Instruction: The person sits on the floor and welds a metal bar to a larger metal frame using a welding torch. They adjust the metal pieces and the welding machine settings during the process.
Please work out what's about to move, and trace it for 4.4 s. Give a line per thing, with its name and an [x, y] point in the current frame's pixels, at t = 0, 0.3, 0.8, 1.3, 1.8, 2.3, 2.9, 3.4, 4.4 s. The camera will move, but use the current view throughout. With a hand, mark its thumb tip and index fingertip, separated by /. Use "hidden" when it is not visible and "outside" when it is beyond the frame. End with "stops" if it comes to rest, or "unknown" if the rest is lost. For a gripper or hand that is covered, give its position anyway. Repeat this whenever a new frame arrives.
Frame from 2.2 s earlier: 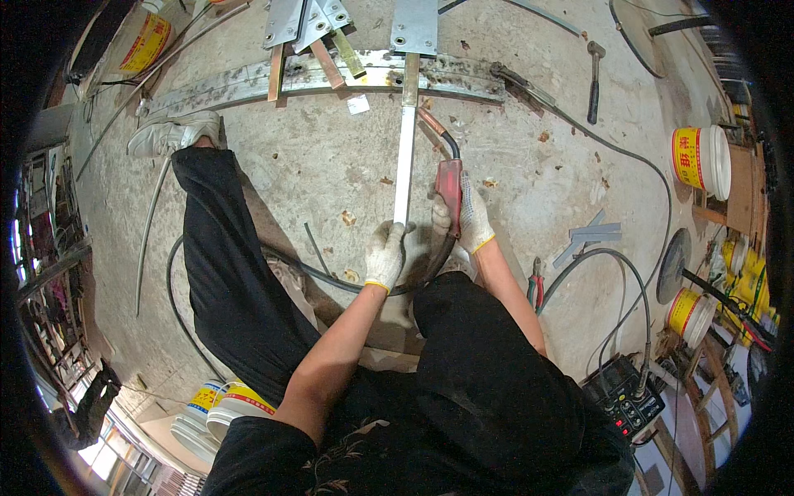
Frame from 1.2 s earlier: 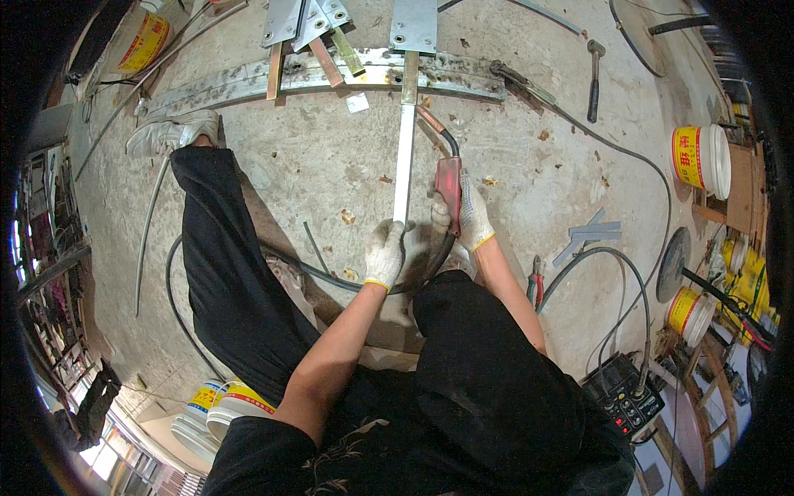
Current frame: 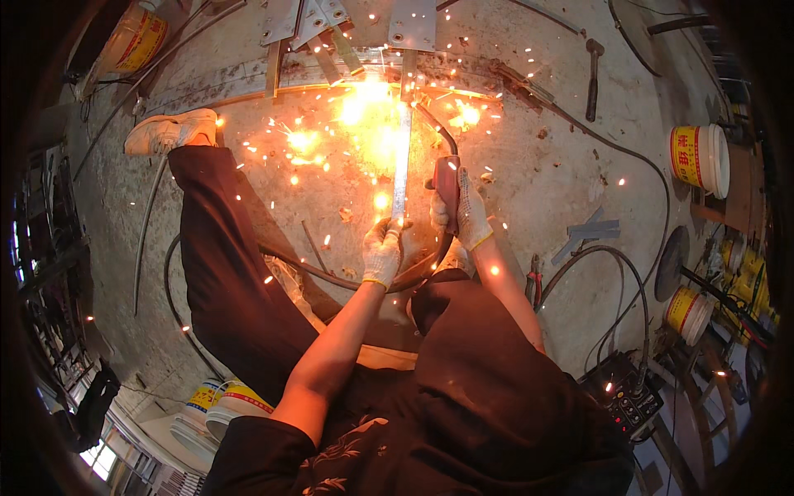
right hand: [465, 167]/[430, 184] [467, 168]/[428, 186] [465, 169]/[433, 183] [464, 170]/[435, 184] [462, 173]/[439, 189] [466, 170]/[434, 185] [464, 173]/[436, 183] [472, 178]/[438, 187] [437, 180]/[419, 194]

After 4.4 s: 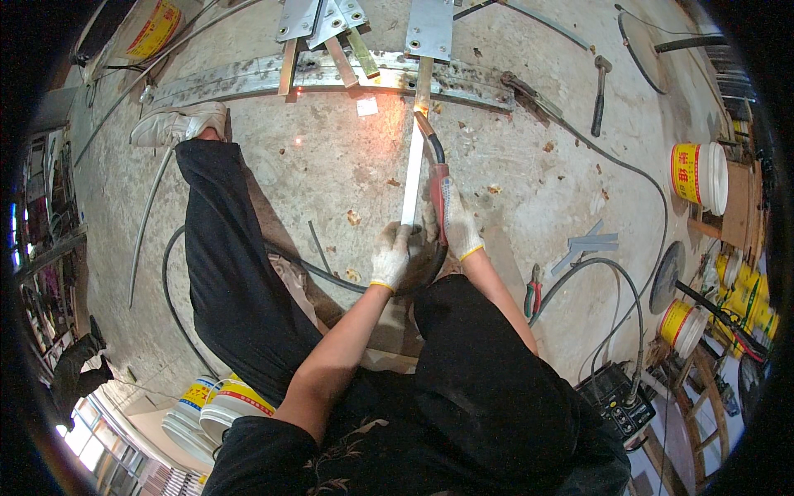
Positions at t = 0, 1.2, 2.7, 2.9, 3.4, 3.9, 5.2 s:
red-handled welding torch: [440, 190] [441, 189] [442, 189] [442, 191] [444, 189] [476, 180] [505, 214]
left hand: [407, 227]/[408, 229] [410, 238]/[413, 230] [406, 226]/[415, 227] [406, 226]/[414, 228] [410, 225]/[417, 228] [240, 227]/[239, 197] [372, 293]/[363, 270]
right hand: [446, 186]/[426, 198] [449, 181]/[434, 189] [452, 177]/[428, 191] [453, 178]/[430, 192] [452, 181]/[435, 186] [459, 181]/[455, 185] [509, 197]/[486, 187]

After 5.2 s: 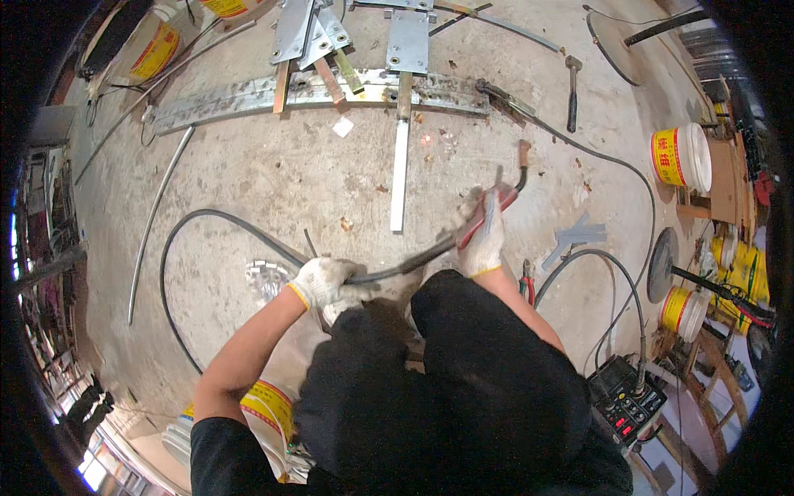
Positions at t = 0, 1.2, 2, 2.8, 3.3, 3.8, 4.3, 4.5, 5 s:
red-handled welding torch: [491, 211] [399, 172] [351, 172] [381, 153] [472, 171] [489, 185] [490, 183] [503, 196] [511, 200]
flat silver metal bar: [399, 175] [399, 175] [413, 186] [476, 162] [532, 144] [532, 144] [532, 144] [532, 144] [522, 144]
left hand: [369, 296]/[358, 276] [402, 216]/[398, 218] [361, 204]/[368, 214] [390, 188]/[389, 195] [464, 199]/[453, 200] [472, 231]/[460, 208] [477, 171]/[473, 176] [498, 140]/[501, 148] [511, 142]/[500, 149]
right hand: [493, 193]/[471, 188] [423, 152]/[422, 145] [401, 60]/[438, 49] [406, 66]/[426, 57] [483, 168]/[459, 165] [506, 181]/[476, 180] [507, 182]/[481, 178] [517, 199]/[495, 198] [531, 200]/[500, 198]

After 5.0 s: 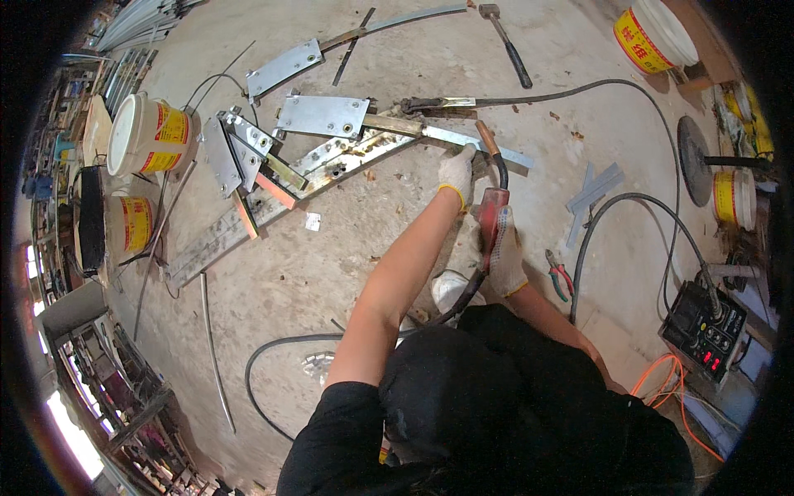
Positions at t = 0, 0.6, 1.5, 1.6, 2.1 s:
red-handled welding torch: [493, 215] [461, 197] [456, 195] stops
left hand: [471, 142]/[468, 151] [448, 222]/[450, 215] [455, 235]/[456, 218] [455, 235]/[456, 218] [455, 224]/[446, 216]
right hand: [512, 205]/[481, 217] [472, 185]/[449, 195] [465, 187]/[448, 193] stops

